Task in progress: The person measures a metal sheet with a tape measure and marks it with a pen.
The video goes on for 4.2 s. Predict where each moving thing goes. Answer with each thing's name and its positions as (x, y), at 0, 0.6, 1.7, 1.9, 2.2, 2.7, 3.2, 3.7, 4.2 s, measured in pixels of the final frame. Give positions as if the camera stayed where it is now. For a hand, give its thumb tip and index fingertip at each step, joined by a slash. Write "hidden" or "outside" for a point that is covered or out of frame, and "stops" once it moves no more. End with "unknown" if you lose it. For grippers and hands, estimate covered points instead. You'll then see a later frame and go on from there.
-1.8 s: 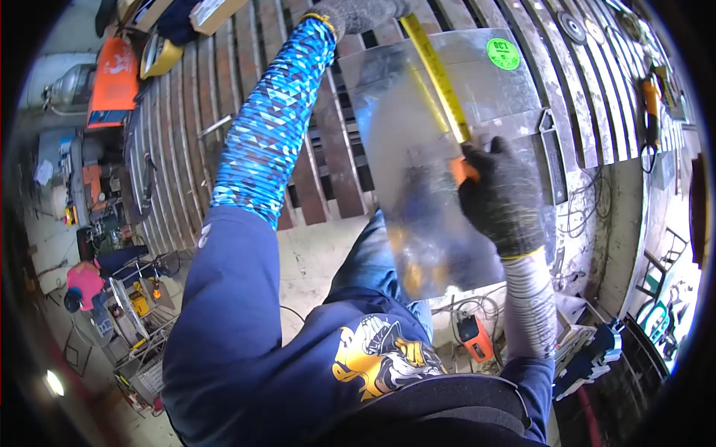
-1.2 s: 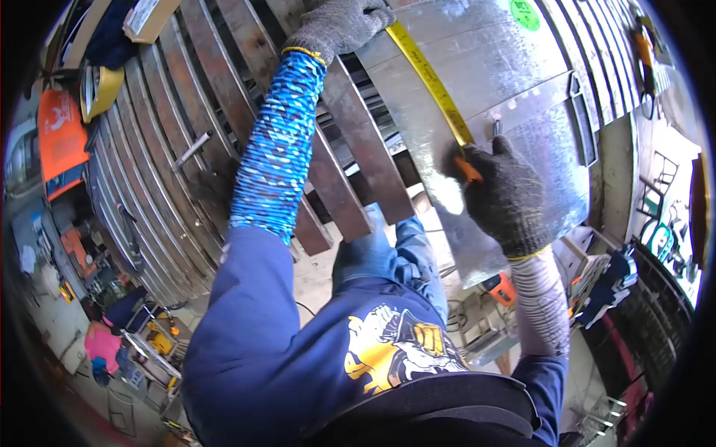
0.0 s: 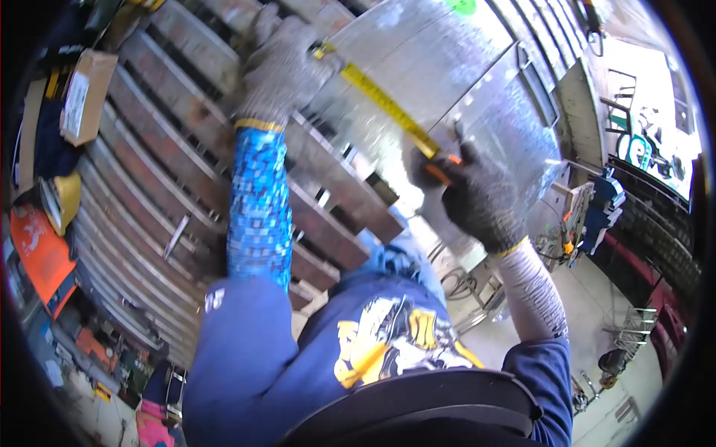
left hand: (334, 57)/(321, 38) (330, 49)/(323, 38) (333, 53)/(324, 40) (338, 61)/(323, 38) (332, 77)/(320, 38) (301, 93)/(304, 61) (344, 54)/(324, 41) (338, 60)/(322, 41) (368, 38)/(355, 5)
right hand: (456, 183)/(440, 163) (457, 183)/(439, 153) (447, 198)/(429, 163) (449, 201)/(433, 166) (450, 199)/(433, 167) (447, 196)/(432, 166) (446, 196)/(433, 166) (446, 195)/(433, 165) (439, 195)/(437, 186)

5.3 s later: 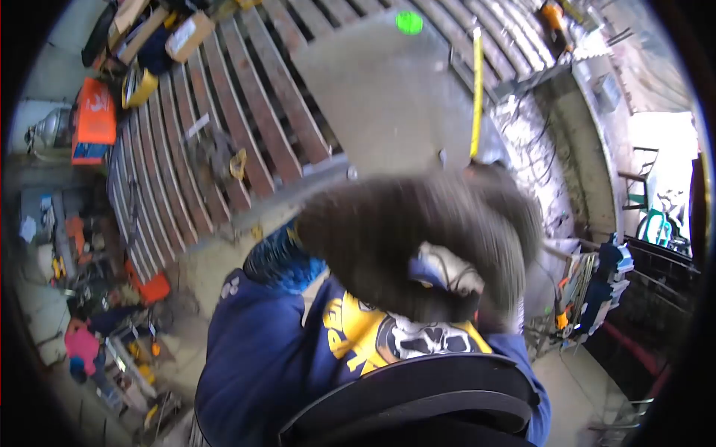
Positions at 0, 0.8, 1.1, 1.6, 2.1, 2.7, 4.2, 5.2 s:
orange tape measure with yellow blade: (475, 134) (496, 233) (494, 253) (485, 229) (452, 173) (445, 157) (439, 160) (435, 157)
left hand: (456, 331)/(481, 340) (427, 196)/(432, 196) (408, 195)/(413, 196) (415, 203)/(423, 204) (345, 208)/(349, 202) (365, 190)/(365, 184) (354, 193)/(357, 187) (348, 194)/(352, 185)
right hand: (470, 185)/(472, 161) (495, 241)/(494, 219) (493, 259)/(493, 239) (490, 245)/(485, 227) (484, 174)/(464, 167) (472, 151)/(456, 134) (452, 153)/(464, 127) (457, 144)/(457, 125)

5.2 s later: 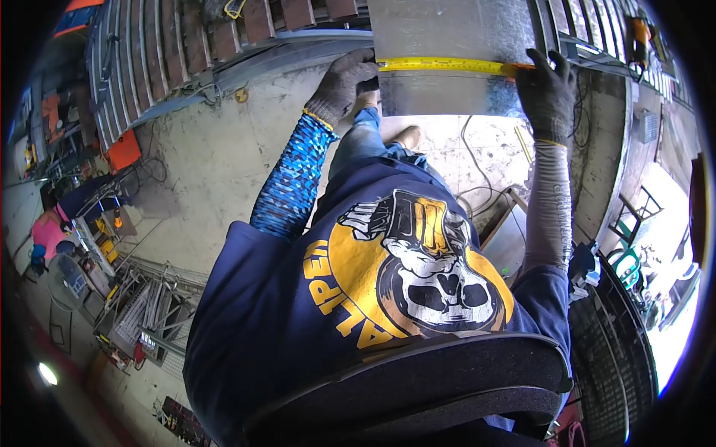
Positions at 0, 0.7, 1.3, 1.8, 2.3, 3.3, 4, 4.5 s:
orange tape measure with yellow blade: (492, 68) (468, 64) (497, 70) (491, 67) (490, 62) (503, 62) (507, 63) (511, 67)
left hand: (373, 65)/(380, 58) (385, 67)/(386, 62) (384, 68)/(387, 59) (387, 73)/(390, 63) (380, 62)/(384, 55) (382, 58)/(385, 56) (383, 59)/(381, 56) (388, 62)/(392, 53)
right hand: (521, 68)/(530, 51) (492, 68)/(485, 48) (515, 68)/(516, 55) (507, 67)/(512, 57) (494, 61)/(509, 52) (491, 61)/(537, 64) stops

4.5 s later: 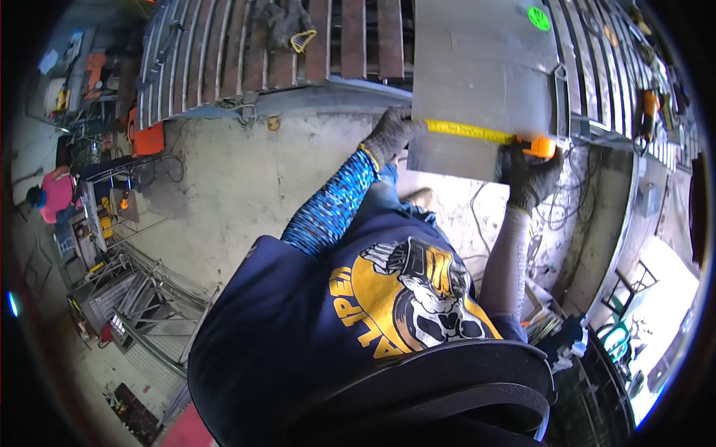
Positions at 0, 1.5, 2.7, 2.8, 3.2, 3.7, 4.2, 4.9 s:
right hand: (512, 140)/(548, 144) (514, 144)/(560, 136) (514, 144)/(547, 128) (514, 143)/(547, 128) (518, 142)/(548, 125) (515, 141)/(546, 125) (517, 141)/(546, 126) (532, 141)/(572, 134)

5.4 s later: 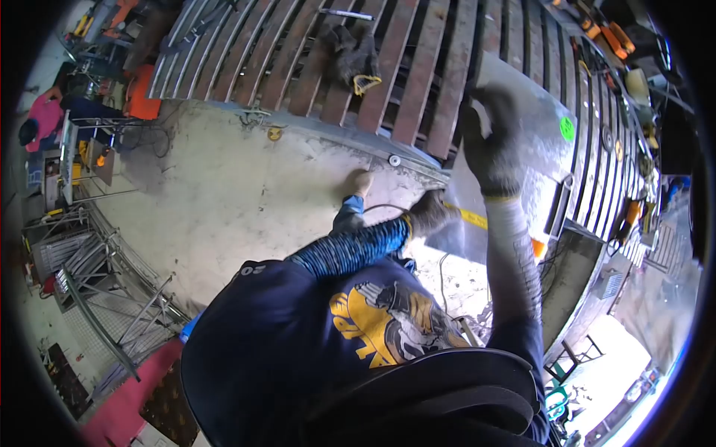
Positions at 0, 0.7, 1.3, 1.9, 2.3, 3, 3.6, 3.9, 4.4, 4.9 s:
orange tape measure with yellow blade: (535, 246) (470, 222) (526, 244) (535, 249) (528, 238) (519, 239) stops
white marking pen: (347, 15) (367, 34) (380, 49) hidden hidden hidden (535, 299) (538, 274) (542, 254) (540, 251)
left hand: (458, 214)/(451, 201) (462, 218)/(460, 207) (459, 219)/(461, 221) (464, 221)/(469, 223) (466, 215)/(464, 199) (444, 202)/(450, 190) (438, 209)/(443, 200) (451, 207)/(452, 199) (446, 212)/(451, 203) (442, 212)/(448, 205)
right hand: (470, 109)/(473, 93) (371, 11)/(374, 3) (395, 70)/(399, 68) (372, 70)/(371, 57) (397, 90)/(394, 68) (520, 293)/(524, 264) (527, 270)/(540, 272) (517, 239)/(548, 252) (513, 229)/(542, 244) (518, 233)/(541, 244)

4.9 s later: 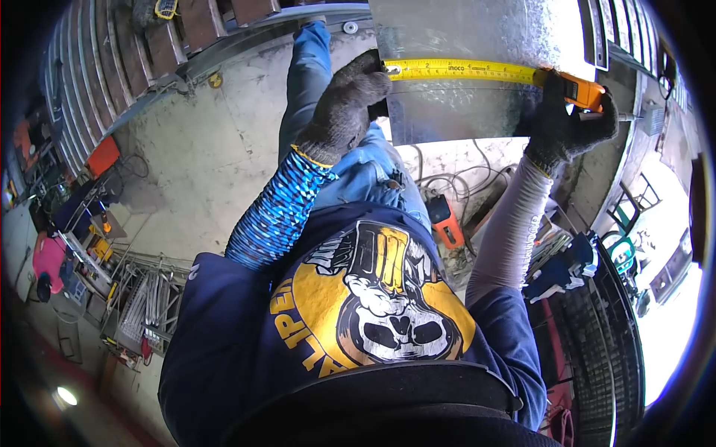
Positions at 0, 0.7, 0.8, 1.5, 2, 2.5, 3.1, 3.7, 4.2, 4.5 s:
orange tape measure with yellow blade: (557, 84) (560, 86) (560, 86) (559, 89) (476, 75) (562, 89) stops
white marking pen: (610, 116) (608, 117) (608, 116) (614, 122) (551, 103) (500, 97) (499, 127) (501, 135) stops
left hand: (396, 81)/(407, 62) (402, 77)/(400, 74) (397, 78)/(397, 74) (408, 77)/(411, 62) (413, 78)/(413, 61) (410, 83)/(409, 63) (397, 80)/(397, 63) (403, 77)/(404, 64) stops
right hand: (553, 74)/(600, 94) (552, 72)/(602, 93) (550, 73)/(601, 93) (546, 78)/(602, 98) (629, 144)/(567, 69) (505, 96)/(481, 78) (449, 100)/(476, 97) (443, 101)/(471, 103) stops

